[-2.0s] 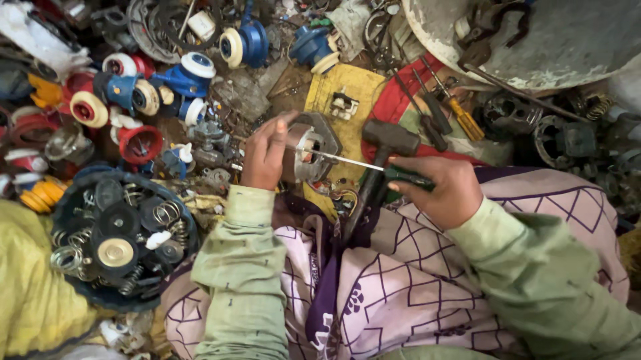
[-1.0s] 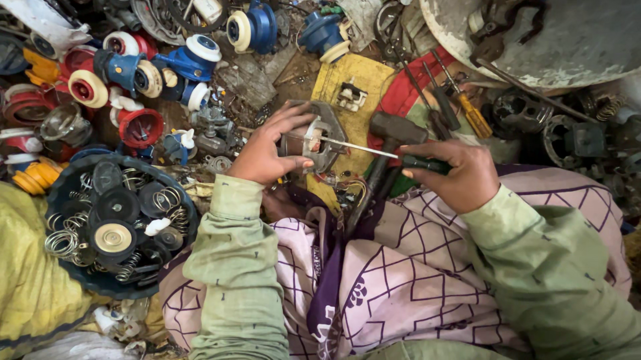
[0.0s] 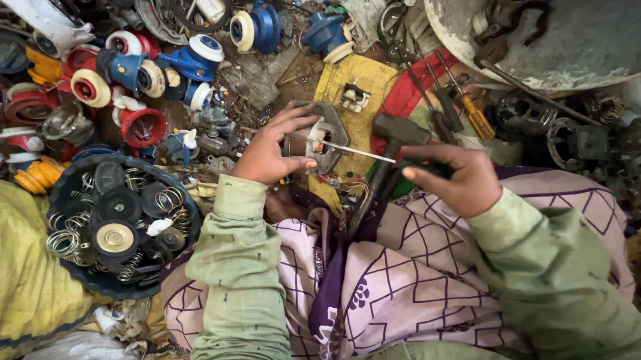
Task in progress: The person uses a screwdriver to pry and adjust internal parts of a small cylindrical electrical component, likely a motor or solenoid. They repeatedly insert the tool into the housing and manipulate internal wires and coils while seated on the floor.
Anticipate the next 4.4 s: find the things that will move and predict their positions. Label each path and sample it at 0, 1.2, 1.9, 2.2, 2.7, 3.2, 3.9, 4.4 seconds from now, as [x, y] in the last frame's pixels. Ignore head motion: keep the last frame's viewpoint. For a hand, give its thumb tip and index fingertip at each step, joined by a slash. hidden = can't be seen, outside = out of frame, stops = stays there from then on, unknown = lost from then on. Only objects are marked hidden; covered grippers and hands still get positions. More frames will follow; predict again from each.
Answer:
green-handled screwdriver: [386, 159] [356, 145] [357, 149] [342, 149] [345, 148] [345, 146] [352, 143] [351, 143]
small electric motor with wires: [302, 143] [286, 131] [280, 132] stops
left hand: [313, 168]/[317, 119] [295, 155]/[303, 101] [288, 155]/[297, 103] stops
right hand: [409, 176]/[407, 153] [369, 162]/[372, 140] [372, 146]/[372, 119] [360, 166]/[355, 154] [361, 159]/[360, 160] [362, 154]/[363, 157] [374, 154]/[372, 139] [369, 156]/[371, 138]

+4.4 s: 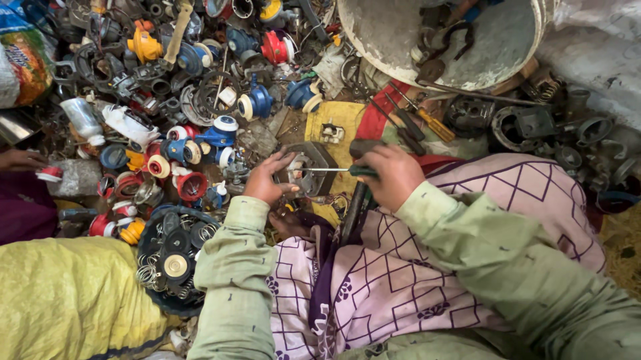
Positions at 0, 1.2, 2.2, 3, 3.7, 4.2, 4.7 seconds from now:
green-handled screwdriver: [344, 170] [347, 171] [377, 151] [365, 165] stops
small electric motor with wires: [289, 172] [291, 175] [292, 186] stops
left hand: [300, 190]/[300, 147] [301, 193]/[299, 152] [285, 194]/[296, 181] [283, 196]/[292, 176] [298, 190]/[286, 181] [302, 191]/[290, 176] [295, 193]/[291, 178]
right hand: [361, 178]/[359, 162] [360, 181]/[365, 162] [395, 165]/[397, 150] [388, 180]/[388, 162] [387, 181]/[384, 166] stops

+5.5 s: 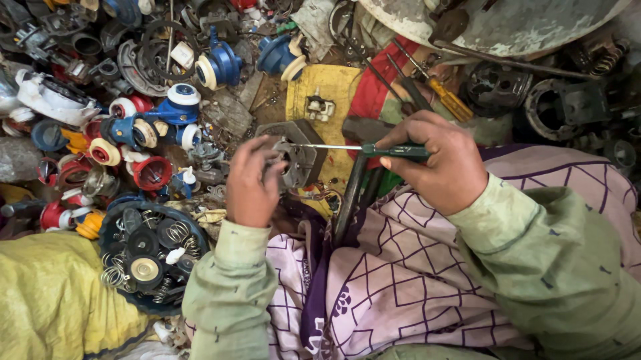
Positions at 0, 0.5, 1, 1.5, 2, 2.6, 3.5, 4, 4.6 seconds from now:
green-handled screwdriver: [359, 148] [358, 149] [361, 146] [360, 135] [360, 139] [370, 139] [382, 117] [377, 117] [358, 150]
left hand: [282, 167]/[270, 156] [275, 168]/[276, 157] [295, 174]/[290, 169] [162, 230]/[134, 224] [282, 197]/[259, 146] [281, 184]/[272, 130] [307, 187]/[259, 141] [299, 177]/[247, 144] [290, 146]/[257, 133]
right hand: [389, 164]/[386, 146] [386, 164]/[385, 146] [388, 160]/[387, 142] [389, 150]/[388, 130] [390, 155]/[388, 135] [396, 154]/[396, 134] [417, 131]/[419, 113] [411, 155]/[402, 129] [379, 169]/[380, 143]

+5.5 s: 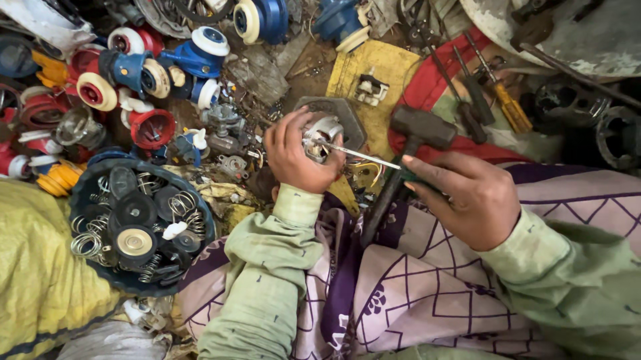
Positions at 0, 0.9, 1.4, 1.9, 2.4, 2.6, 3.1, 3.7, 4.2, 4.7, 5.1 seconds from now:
green-handled screwdriver: [389, 165] [390, 160] [390, 160] [390, 164] [390, 155] [391, 151] [394, 143] [398, 132] [403, 150] [398, 136] [391, 134]
small electric motor with wires: [317, 141] [319, 140] [319, 139] [324, 141] [325, 137] [324, 135] [325, 131] [329, 131] [329, 132] [326, 131] [318, 131]
left hand: [339, 136]/[309, 116] [339, 136]/[309, 115] [338, 135]/[310, 115] [341, 135]/[314, 116] [345, 131]/[318, 112] [346, 128]/[318, 111] [346, 123]/[319, 108] [349, 129]/[324, 107] [347, 128]/[324, 108] [343, 129]/[318, 106] [334, 132]/[309, 109]
right hand: [413, 190]/[409, 159] [412, 182]/[409, 154] [412, 178]/[412, 146] [400, 182]/[407, 187] [395, 170]/[408, 175] [398, 169]/[410, 167] [428, 164]/[410, 124] [428, 145]/[424, 121] [434, 174]/[425, 163] [434, 145]/[443, 131] [425, 146]/[429, 133]

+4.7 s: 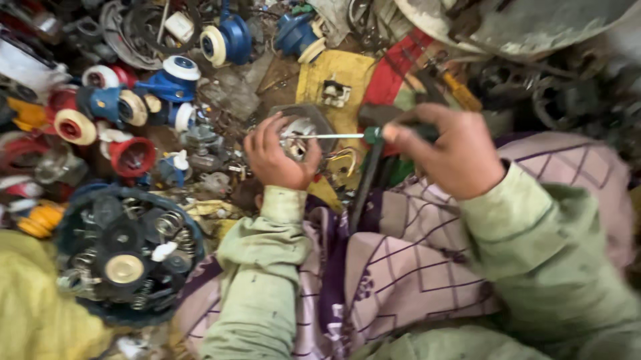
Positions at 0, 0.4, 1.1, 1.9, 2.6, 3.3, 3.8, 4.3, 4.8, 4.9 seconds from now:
green-handled screwdriver: [361, 135] [356, 136] [347, 145] [347, 150] [350, 163] [343, 168] [346, 160] stops
small electric motor with wires: [295, 140] [288, 141] [289, 146] [275, 148] stops
left hand: [313, 137]/[286, 119] [305, 142]/[278, 123] [310, 158]/[294, 121] [340, 153]/[344, 134] [338, 172]/[345, 147] [332, 165]/[345, 139] [333, 160]/[341, 139] [337, 170]/[340, 145] [326, 167]/[332, 145] [327, 168]/[339, 149]
right hand: [393, 139]/[400, 125] [387, 142]/[389, 130] [373, 163]/[366, 155] [375, 165]/[381, 143] [375, 181]/[365, 168] [363, 187]/[370, 167] [370, 179]/[374, 152] [374, 175]/[370, 154] [384, 176]/[366, 167] [367, 192]/[364, 169]

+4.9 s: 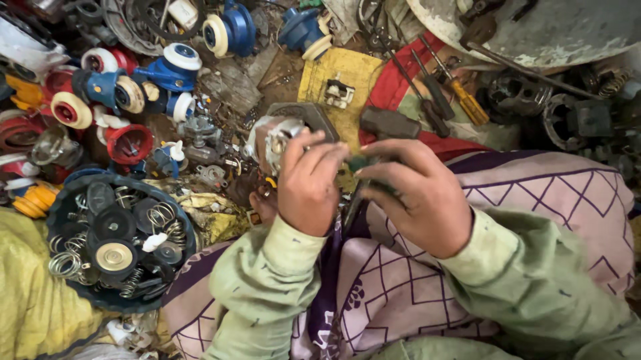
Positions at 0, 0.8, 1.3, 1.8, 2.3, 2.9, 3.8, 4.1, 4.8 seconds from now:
green-handled screwdriver: [351, 161] [370, 126] [376, 153] [364, 160] [356, 164] stops
small electric motor with wires: [275, 143] [289, 144] stops
left hand: [329, 167]/[342, 149] [273, 147]/[287, 130] [268, 146]/[284, 130] [269, 148]/[284, 131] [259, 155]/[274, 147] [258, 157]/[267, 155] [255, 157]/[281, 140] [254, 155]/[277, 143] [262, 154]/[271, 158]
right hand: [368, 195]/[367, 172] [400, 147]/[400, 121] [408, 174]/[397, 146] [393, 179]/[383, 154] [383, 182]/[372, 157] stops

